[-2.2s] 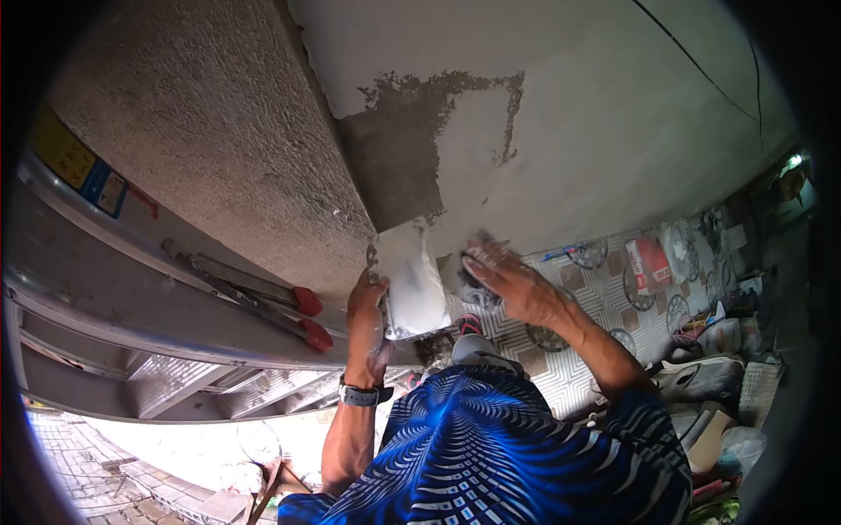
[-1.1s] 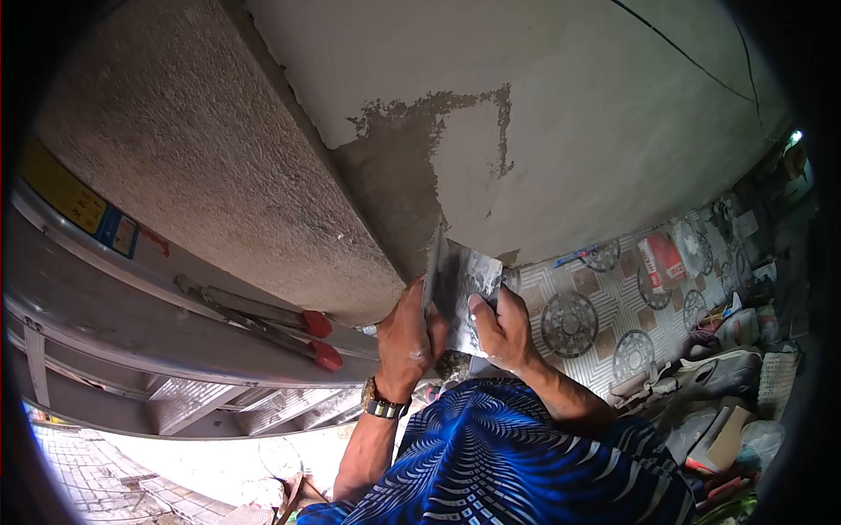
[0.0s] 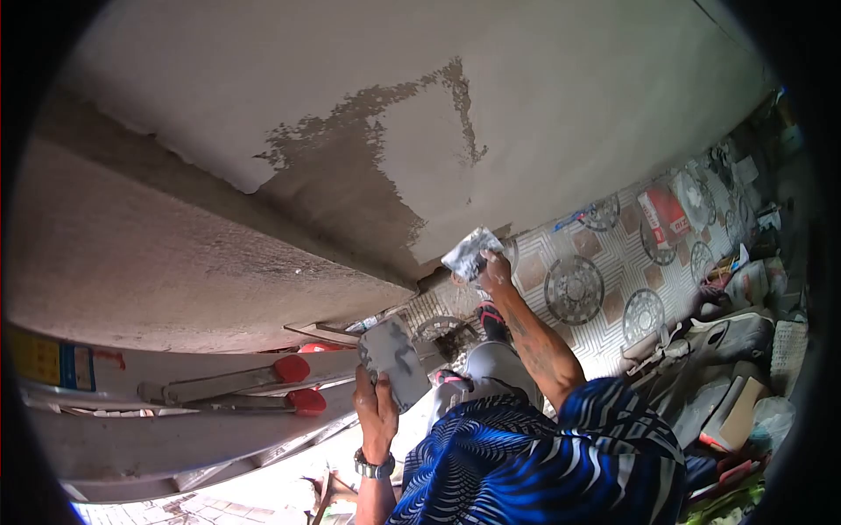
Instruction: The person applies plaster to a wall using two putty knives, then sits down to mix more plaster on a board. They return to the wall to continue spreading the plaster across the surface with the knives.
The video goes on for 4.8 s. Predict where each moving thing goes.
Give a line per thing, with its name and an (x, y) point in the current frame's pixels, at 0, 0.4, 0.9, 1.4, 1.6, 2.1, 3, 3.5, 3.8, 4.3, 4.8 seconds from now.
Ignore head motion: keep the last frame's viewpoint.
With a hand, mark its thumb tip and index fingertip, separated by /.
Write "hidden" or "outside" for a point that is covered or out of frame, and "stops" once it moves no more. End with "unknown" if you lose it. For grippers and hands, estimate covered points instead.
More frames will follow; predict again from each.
wide putty knife coated in white plaster: (393, 364) (389, 366) (383, 377) (403, 355) (415, 344) (409, 351) (385, 393) (428, 329) (449, 284) (445, 274) (413, 290)
smaller metal putty knife with black grip: (473, 255) (461, 222) (451, 167) (494, 230) (482, 242) (479, 218) (445, 125) (513, 231) (494, 229) (480, 218) (495, 241)
left hand: (382, 375)/(378, 366) (376, 377)/(371, 364) (370, 388)/(369, 378) (388, 367)/(386, 355) (400, 354)/(394, 341) (395, 363)/(390, 351) (369, 407)/(366, 386) (409, 338)/(402, 318) (432, 296)/(417, 277) (428, 284)/(418, 270) (389, 299)/(389, 286)
right hand: (483, 249)/(479, 243) (472, 213)/(471, 213) (473, 147)/(473, 148) (512, 228)/(509, 226) (493, 236)/(491, 235) (485, 214)/(486, 213) (488, 99)/(476, 97) (527, 228)/(524, 225) (496, 224)/(495, 224) (485, 215)/(484, 215) (517, 245)/(516, 252)

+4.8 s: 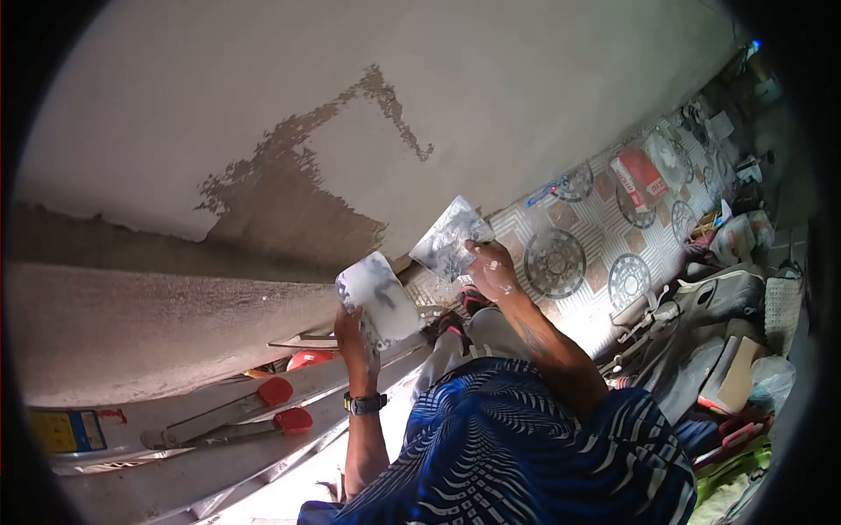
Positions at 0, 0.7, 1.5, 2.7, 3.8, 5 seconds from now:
smaller metal putty knife with black grip: (453, 240) (442, 174) (399, 170) (403, 140) (437, 152) (316, 218)
left hand: (355, 312)/(354, 298) (368, 313)/(375, 297) (349, 311)/(358, 298) (345, 307)/(355, 292) (346, 310)/(354, 294) (369, 309)/(378, 299)
right hand: (477, 241)/(476, 249) (450, 197)/(450, 167) (391, 198)/(394, 152) (415, 168)/(400, 125) (444, 170)/(445, 157) (346, 240)/(318, 207)

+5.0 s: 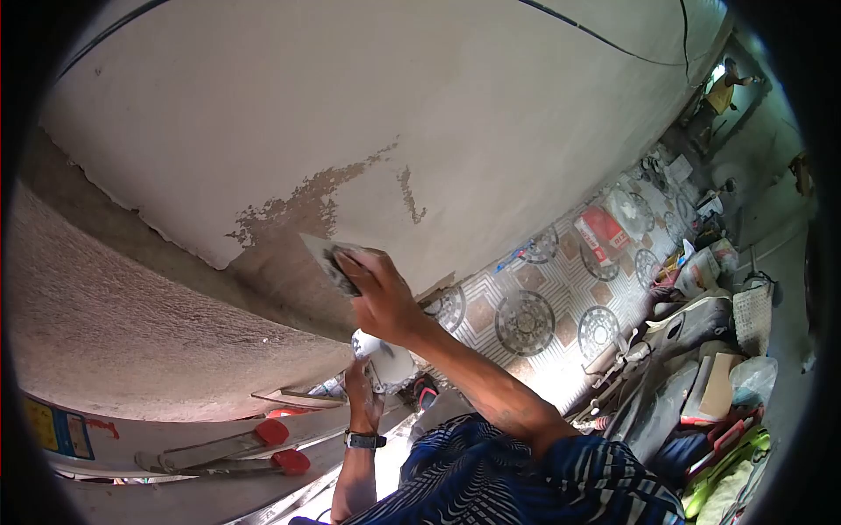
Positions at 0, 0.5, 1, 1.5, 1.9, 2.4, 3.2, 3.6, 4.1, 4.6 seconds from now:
wide putty knife coated in white plaster: (385, 358) (446, 338) (509, 301) (469, 344) (435, 345) (426, 338) (416, 342) (406, 342) (398, 343) (431, 347)
smaller metal putty knife with black grip: (335, 265) (523, 257) (596, 279) (504, 230) (444, 216) (433, 234) (446, 219) (440, 215) (434, 205) (457, 211)
left hand: (364, 359)/(372, 350) (431, 347)/(434, 334) (495, 310)/(497, 303) (455, 359)/(455, 347) (420, 360)/(422, 350) (412, 353)/(412, 339) (404, 357)/(404, 343) (391, 358)/(391, 343) (385, 359)/(386, 346) (424, 365)/(420, 351)
right hand: (359, 287)/(341, 255) (530, 265)/(524, 258) (604, 288)/(598, 284) (514, 241)/(505, 227) (474, 232)/(463, 216) (463, 241)/(447, 229) (464, 221)/(457, 213) (462, 216)/(452, 201) (463, 209)/(452, 198) (473, 202)/(461, 192)

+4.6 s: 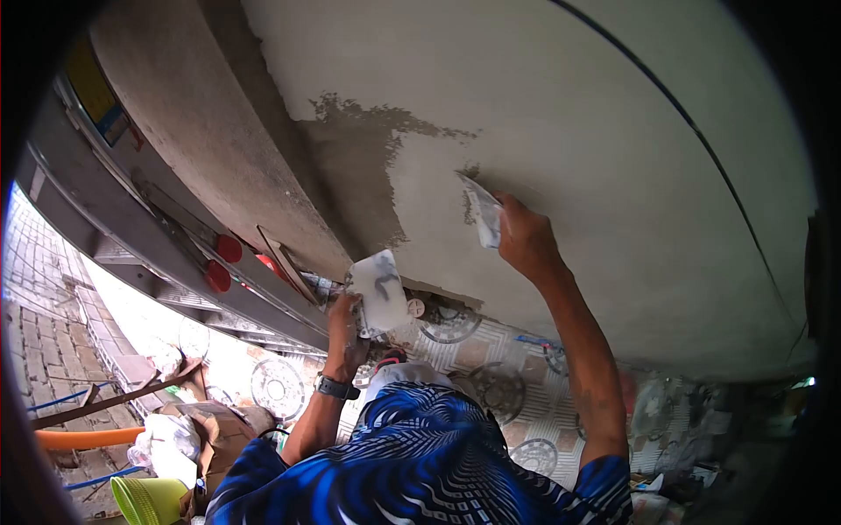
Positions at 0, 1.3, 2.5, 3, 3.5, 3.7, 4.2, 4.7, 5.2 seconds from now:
wide putty knife coated in white plaster: (377, 293) (295, 313) (211, 364) (215, 351) (243, 314) (263, 303) (306, 271) (303, 261) (295, 259)
smaller metal putty knife with black grip: (482, 210) (426, 259) (221, 238) (301, 263) (340, 252) (397, 203) (451, 195) (437, 176) (438, 225)
left hand: (357, 296)/(368, 288) (268, 329)/(272, 299) (197, 382)/(198, 362) (198, 366)/(202, 345) (220, 324)/(229, 304) (238, 312)/(248, 293) (278, 273)/(287, 261) (276, 263)/(286, 252) (273, 260)/(283, 246)
right hand: (503, 216)/(498, 199) (437, 255)/(435, 250) (224, 265)/(208, 241) (295, 294)/(290, 280) (351, 251)/(352, 247) (408, 232)/(409, 210) (443, 214)/(438, 188) (436, 199)/(425, 168) (432, 243)/(424, 218)

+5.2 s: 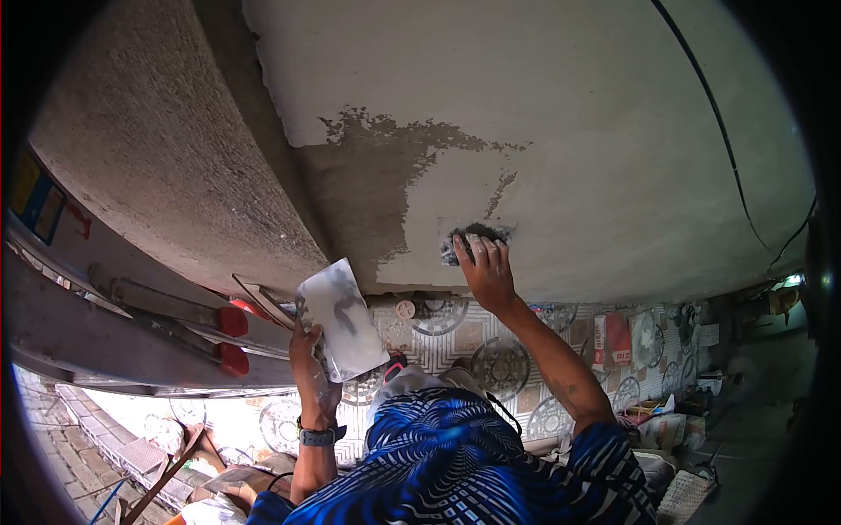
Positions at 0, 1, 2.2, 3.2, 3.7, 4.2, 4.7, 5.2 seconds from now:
wide putty knife coated in white plaster: (340, 320) (461, 328) (627, 352) (672, 322) (664, 331) (642, 324) stops
smaller metal putty knife with black grip: (476, 241) (558, 345) (638, 398) (674, 363) (653, 342) (647, 341) stops
left hand: (317, 330)/(316, 307) (444, 326)/(442, 309) (626, 343)/(623, 341) (675, 320)/(672, 314) (666, 325)/(660, 325) (644, 319)/(641, 318) stops
right hand: (471, 260)/(461, 237) (569, 359)/(568, 341) (642, 408)/(643, 404) (669, 371)/(676, 368) (652, 346)/(655, 341) (645, 345)/(647, 340) stops

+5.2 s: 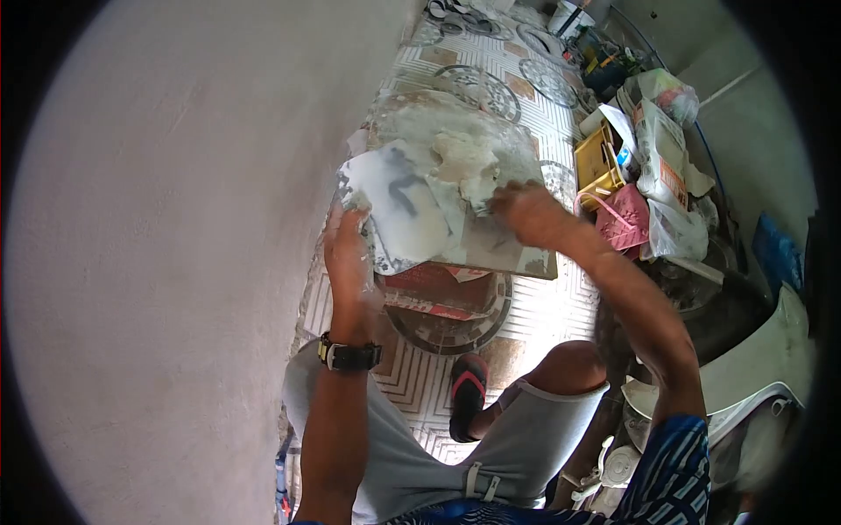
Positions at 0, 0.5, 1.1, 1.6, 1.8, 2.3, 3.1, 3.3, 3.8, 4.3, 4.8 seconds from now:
wide putty knife coated in white plaster: (393, 206) (364, 215) (364, 220) (361, 219) (362, 214) (361, 218) (373, 219) (366, 217) (369, 220) (369, 219) (363, 212)
smaller metal putty knife with black grip: (491, 202) (481, 180) (458, 169) (493, 178) (484, 190) (485, 154) (488, 176) (497, 156) (498, 173) (473, 183) (484, 137)
left hand: (361, 205)/(367, 189) (330, 214)/(342, 196) (326, 220)/(341, 203) (318, 217)/(334, 199) (322, 213)/(337, 197) (325, 218)/(342, 199) (335, 216)/(350, 200) (326, 214)/(344, 197) (324, 219)/(340, 203) (333, 214)/(349, 200) (321, 214)/(338, 194)
right hand: (512, 213)/(502, 206) (495, 203)/(488, 193) (477, 198)/(461, 186) (511, 197)/(498, 188) (501, 196)/(493, 189) (498, 182)/(482, 165) (510, 198)/(492, 183) (518, 189)/(501, 174) (514, 182)/(506, 174) (492, 189)/(482, 182) (499, 169)/(488, 159)

